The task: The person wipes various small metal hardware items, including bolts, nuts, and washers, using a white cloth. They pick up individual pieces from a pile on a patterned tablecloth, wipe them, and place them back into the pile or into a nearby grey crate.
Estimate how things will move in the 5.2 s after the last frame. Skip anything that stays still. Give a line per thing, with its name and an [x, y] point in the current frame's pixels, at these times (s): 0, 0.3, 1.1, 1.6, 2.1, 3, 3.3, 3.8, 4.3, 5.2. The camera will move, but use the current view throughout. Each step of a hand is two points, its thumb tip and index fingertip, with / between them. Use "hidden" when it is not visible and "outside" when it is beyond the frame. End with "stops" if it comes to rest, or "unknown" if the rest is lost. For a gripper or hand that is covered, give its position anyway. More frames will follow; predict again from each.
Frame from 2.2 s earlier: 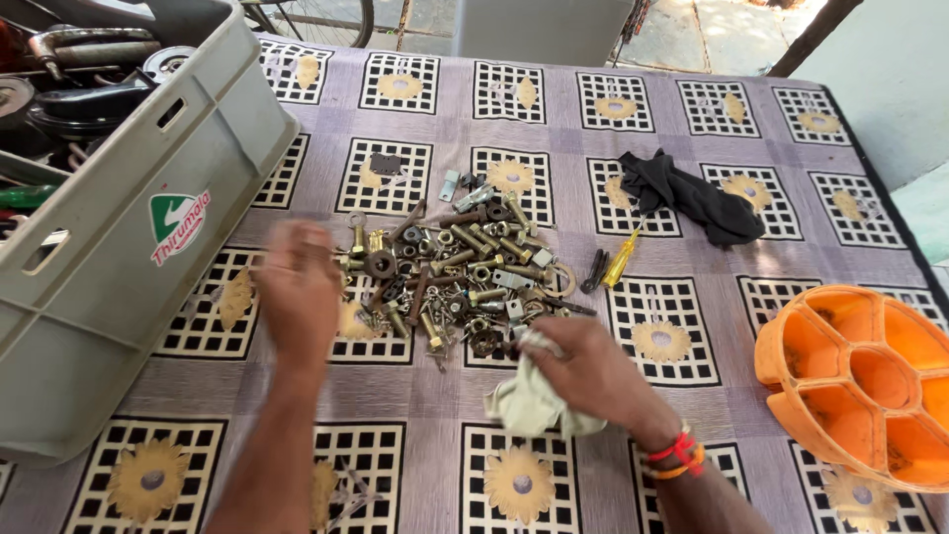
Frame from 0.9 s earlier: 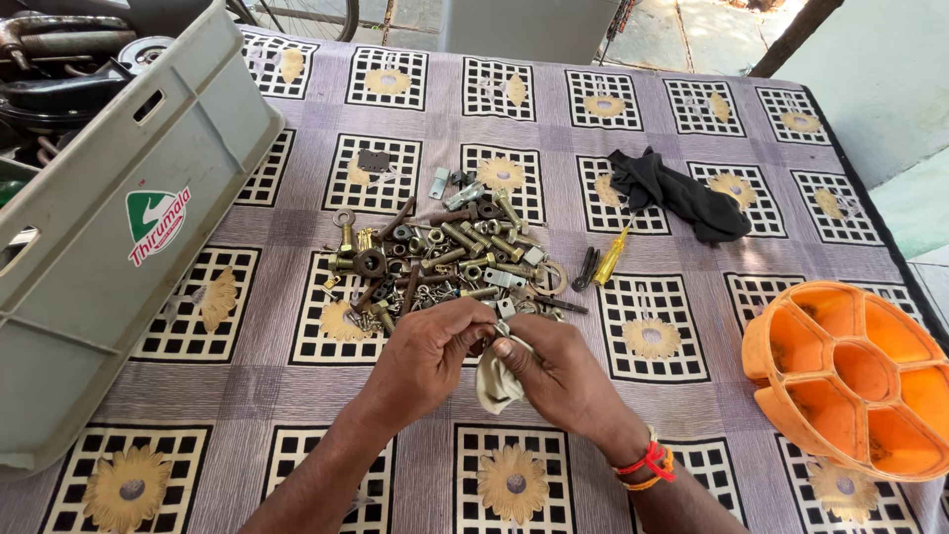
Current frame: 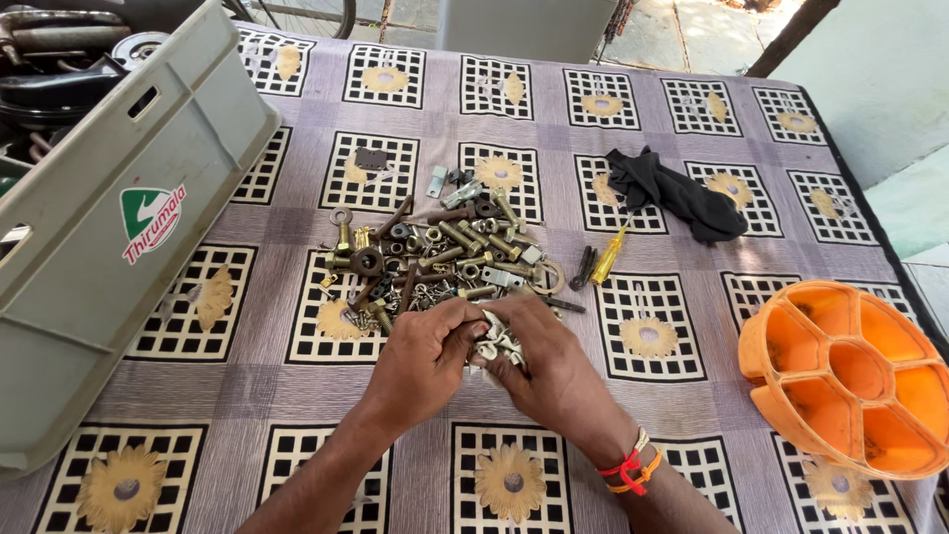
white cloth: [497, 344] [503, 343] [510, 371] [514, 362] [491, 374] [538, 340] [573, 311] [555, 319] [570, 310] [515, 375]
silver hex key: hidden hidden [476, 323] [488, 284] [464, 303] [455, 328] [452, 336] outside hidden hidden
left hand: [479, 326]/[485, 333] [487, 331]/[489, 332] [449, 306]/[450, 318] [469, 318]/[495, 309] [449, 289]/[458, 297] [504, 342]/[515, 352] [464, 315]/[480, 317] outside [244, 209]/[252, 198] [386, 241]/[375, 231]
right hand: [490, 363]/[487, 315] [496, 357]/[497, 324] [495, 350]/[504, 362] [511, 324]/[502, 357] [485, 340]/[493, 374] [528, 335]/[519, 308] [571, 295]/[562, 279] [555, 310]/[550, 291] [561, 301]/[561, 285] [513, 378]/[512, 348]

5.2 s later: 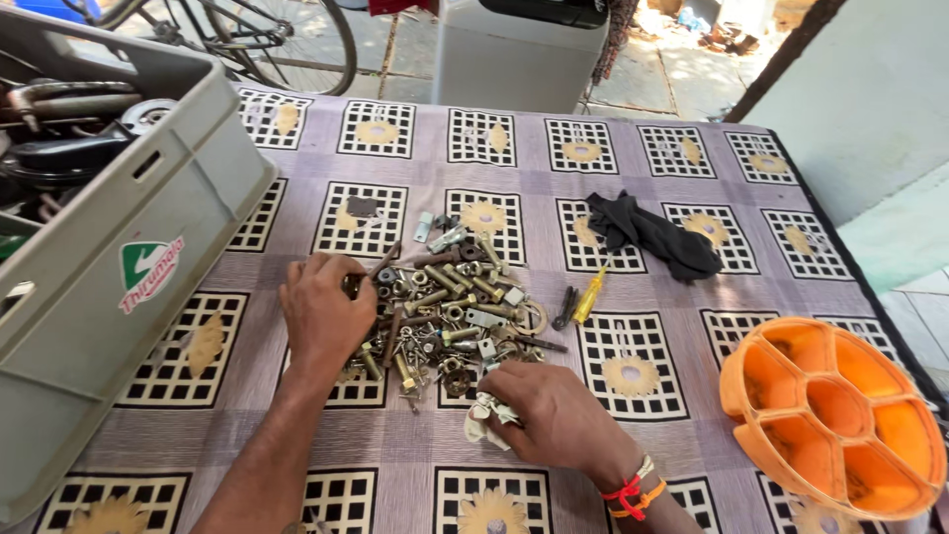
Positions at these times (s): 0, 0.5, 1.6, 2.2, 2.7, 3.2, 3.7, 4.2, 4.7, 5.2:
white cloth: [488, 418] [487, 419] [511, 395] [493, 388] [516, 354] [539, 362] [532, 365] [513, 383] [521, 383] [525, 389]
dark rusty metal rod: [381, 264] [361, 266] [465, 360] [472, 347] [472, 392] [490, 374] [482, 373] [487, 376] [491, 378] [496, 381]
left hand: [369, 287]/[359, 278] [350, 282]/[348, 269] [446, 351]/[452, 342] [467, 360]/[473, 348] [470, 369]/[486, 374] [490, 393]/[490, 379] [486, 384]/[494, 373] [492, 379]/[495, 375] [490, 392]/[502, 410] [487, 389]/[512, 405]
right hand: [486, 421]/[485, 391] [488, 424]/[486, 393] [494, 386]/[488, 386] [478, 374]/[477, 369] [522, 340]/[517, 297] [535, 336]/[522, 333] [512, 351]/[519, 341] [490, 366]/[490, 356] [495, 370]/[498, 356] [507, 362]/[493, 362]

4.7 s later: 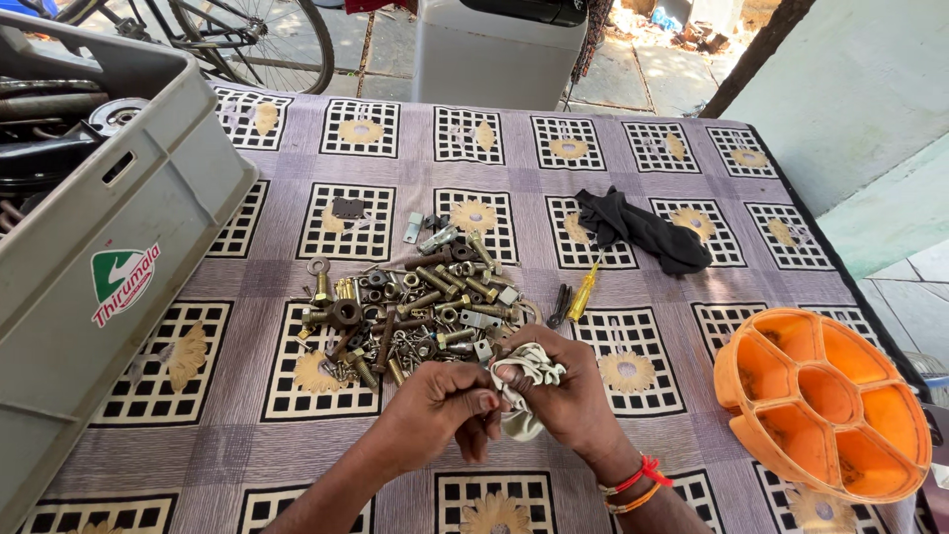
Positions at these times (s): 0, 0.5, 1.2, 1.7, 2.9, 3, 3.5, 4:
white cloth: [523, 383] [529, 389] [529, 381] [526, 382] [602, 355] [567, 362] [525, 374] [542, 345]
dark rusty metal rod: [492, 379] [497, 381] [480, 378] outside hidden hidden hidden hidden
left hand: [491, 393]/[504, 410] [488, 389]/[514, 405] [476, 383]/[488, 378] outside [386, 354]/[366, 340] [384, 350]/[369, 339] [490, 422]/[473, 381] [435, 353]/[436, 341]
right hand: [497, 369]/[499, 356] [510, 361]/[494, 362] [525, 372]/[502, 350] [521, 379]/[502, 357] [584, 339]/[581, 317] [549, 371]/[537, 346] [533, 387]/[510, 355] [536, 353]/[527, 320]

